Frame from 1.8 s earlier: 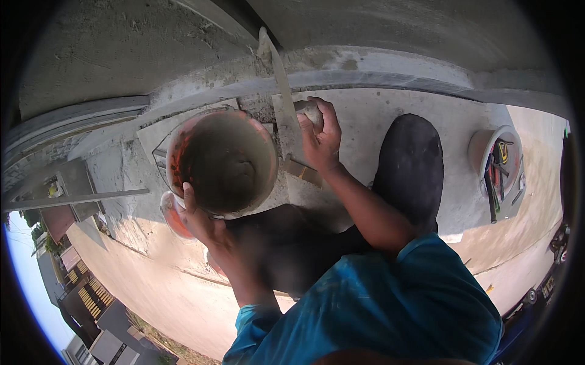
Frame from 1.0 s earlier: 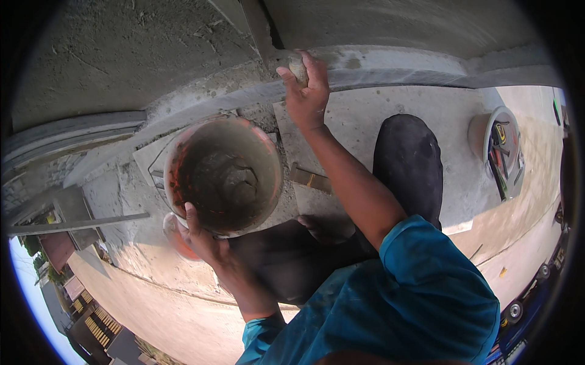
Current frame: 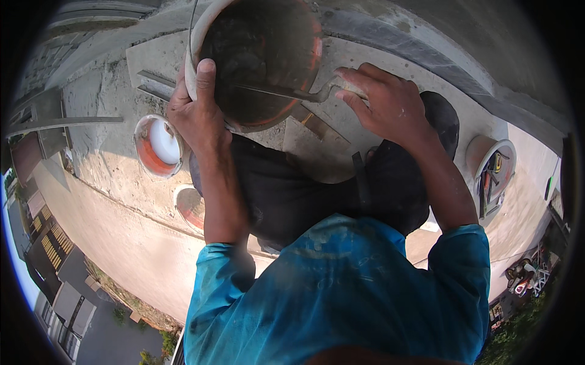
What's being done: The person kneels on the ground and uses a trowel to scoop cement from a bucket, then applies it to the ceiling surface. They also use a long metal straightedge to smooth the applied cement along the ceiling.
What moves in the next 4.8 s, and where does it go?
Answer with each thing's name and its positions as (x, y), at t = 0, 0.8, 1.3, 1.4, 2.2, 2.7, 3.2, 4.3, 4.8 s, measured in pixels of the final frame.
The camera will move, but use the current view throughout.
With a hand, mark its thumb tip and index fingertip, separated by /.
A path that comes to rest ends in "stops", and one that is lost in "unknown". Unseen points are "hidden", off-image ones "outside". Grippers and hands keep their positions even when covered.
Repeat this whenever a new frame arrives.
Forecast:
orange cement bucket: (256, 59) (270, 40) (254, 53) (254, 55) (248, 65) (255, 60) (255, 61) (254, 55) (256, 50)
steel trowel with wooden handle: (297, 94) (291, 104) outside outside outside outside outside outside (294, 83)
left hand: (205, 60)/(201, 54) (199, 52)/(212, 46) (177, 63)/(204, 45) (175, 67)/(204, 43) (169, 81)/(192, 63) (174, 76)/(196, 58) (177, 75)/(200, 58) (183, 64)/(201, 56) (199, 57)/(209, 53)
right hand: (346, 94)/(343, 74) (316, 121)/(307, 129) outside outside outside outside outside outside (336, 75)/(335, 62)

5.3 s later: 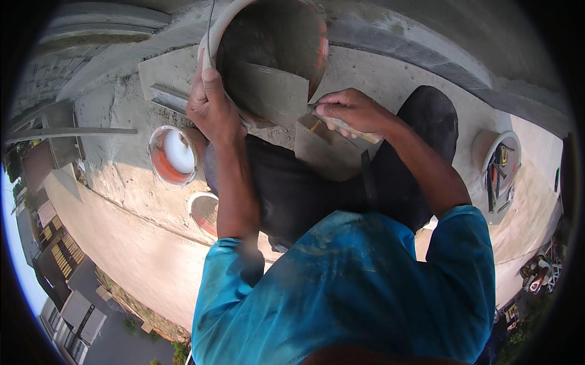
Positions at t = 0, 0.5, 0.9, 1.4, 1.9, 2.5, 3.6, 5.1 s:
orange cement bucket: (265, 53) (265, 59) (259, 68) (260, 67) (261, 67) (260, 69) (259, 70) (223, 67)
steel trowel with wooden handle: (292, 102) outside outside outside hidden outside outside (341, 86)
left hand: (205, 69)/(222, 65) (196, 71)/(216, 60) (189, 83)/(210, 70) (189, 81)/(210, 69) (191, 83)/(210, 70) (189, 86)/(211, 71) (188, 85)/(211, 72) (183, 86)/(176, 74)
right hand: (318, 110)/(318, 118) outside outside outside outside outside outside (372, 116)/(361, 107)

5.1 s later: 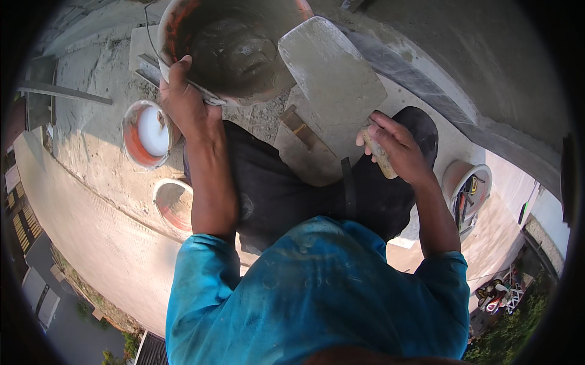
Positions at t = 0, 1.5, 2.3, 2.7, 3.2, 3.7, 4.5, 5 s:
orange cement bucket: (233, 47) (265, 66) (264, 50) (262, 54) (258, 56) (261, 56) (255, 60) (260, 60)
steel trowel with wooden handle: (346, 96) (312, 81) (435, 22) outside hidden hidden outside hidden
left hand: (186, 57)/(181, 43) (220, 69)/(207, 47) (213, 51)/(210, 41) (208, 57)/(208, 45) (202, 61)/(201, 51) (206, 60)/(204, 49) (201, 66)/(200, 55) (203, 67)/(202, 54)
right hand: (370, 131)/(359, 120) (357, 81)/(359, 74) (426, 64)/(432, 45) outside outside outside outside outside

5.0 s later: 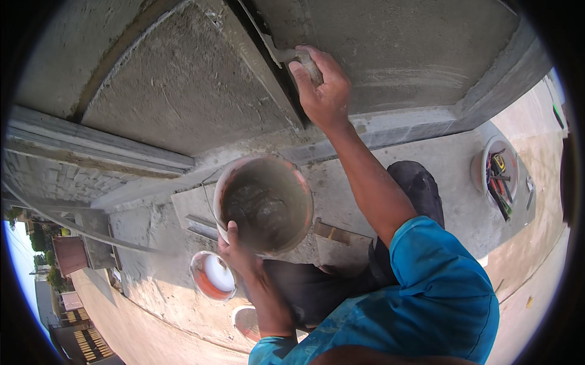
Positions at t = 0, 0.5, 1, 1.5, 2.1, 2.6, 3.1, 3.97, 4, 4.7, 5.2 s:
orange cement bucket: (264, 203) (265, 205) (271, 208) (278, 212) (284, 222) (283, 224) (275, 212) (285, 225) (285, 225) (276, 209) (274, 211)
steel trowel with wooden handle: (270, 47) (286, 67) (282, 90) (264, 53) (293, 104) (300, 127) (307, 152) (322, 227) (322, 226) (335, 191) (307, 143)
left hand: (230, 223)/(227, 214) (233, 224)/(230, 214) (235, 230)/(233, 221) (249, 234)/(243, 226) (256, 245)/(248, 235) (255, 247)/(234, 245) (247, 231)/(237, 227) (263, 236)/(250, 231) (263, 237)/(251, 231) (241, 223)/(242, 217) (236, 227)/(240, 225)
right hand: (291, 66)/(299, 51) (304, 83)/(309, 70) (302, 105)/(308, 88) (289, 72)/(298, 55) (313, 120)/(318, 107) (317, 142)/(321, 131) (325, 168)/(329, 156) (339, 213)/(340, 204) (340, 213)/(341, 204) (344, 218)/(336, 212) (323, 161)/(329, 151)

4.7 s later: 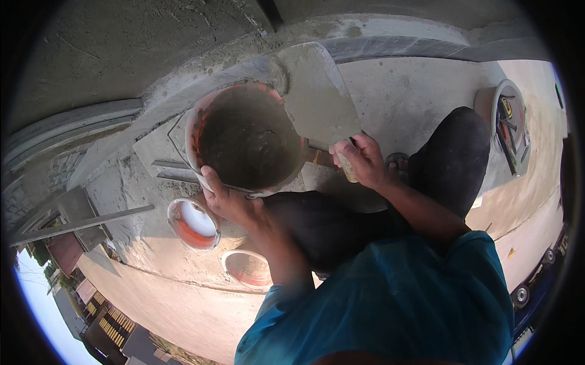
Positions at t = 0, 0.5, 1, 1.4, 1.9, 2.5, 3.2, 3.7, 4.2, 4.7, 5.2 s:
orange cement bucket: (247, 139) (245, 140) (247, 139) (249, 134) (245, 135) (245, 131) (248, 121) (258, 128) (246, 115) (240, 130) (243, 130)
steel trowel with wooden handle: (324, 109) (283, 48) (265, 33) (287, 58) (276, 39) (263, 19) (294, 137) (289, 141) (284, 158) (304, 68) (280, 58)
left hand: (203, 167)/(206, 155) (199, 172)/(206, 165) (199, 172)/(205, 161) (203, 164)/(206, 153) (203, 163)/(206, 157) (203, 157)/(203, 145) (224, 144)/(215, 140) (232, 144)/(221, 139) (194, 154)/(200, 139) (190, 157)/(197, 147) (191, 157)/(198, 146)
right hand: (339, 145)/(327, 137) (307, 70)/(314, 57) (288, 55)/(297, 43) (310, 91)/(324, 72) (299, 75)/(317, 57) (289, 67)/(310, 49) (327, 131)/(333, 118) (312, 136)/(319, 129) (314, 159)/(312, 172) (329, 93)/(337, 82) (295, 83)/(311, 73)

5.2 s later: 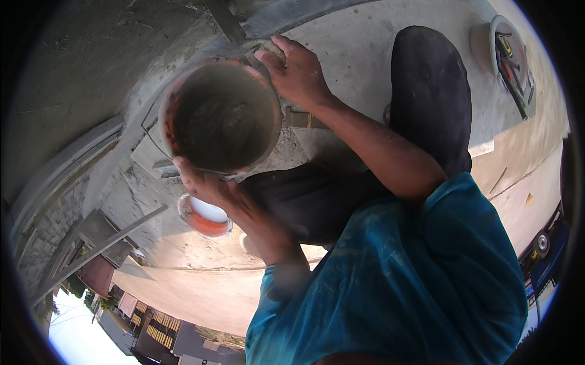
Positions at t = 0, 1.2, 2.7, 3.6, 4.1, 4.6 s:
orange cement bucket: (221, 117) (220, 117) (210, 122) (219, 143) (220, 142) (220, 123)
steel trowel with wooden handle: (236, 35) (251, 35) (338, 148) (272, 121) (251, 133) (269, 110)
left hand: (175, 159)/(182, 145) (175, 155)/(182, 143) (186, 159)/(179, 146) (192, 162)/(186, 151) (189, 160)/(182, 147) (180, 164)/(185, 143)
right hand: (256, 55)/(275, 39) (272, 46)/(291, 31) (383, 156)/(374, 132) (301, 110)/(310, 101) (273, 112)/(282, 103) (310, 121)/(312, 122)

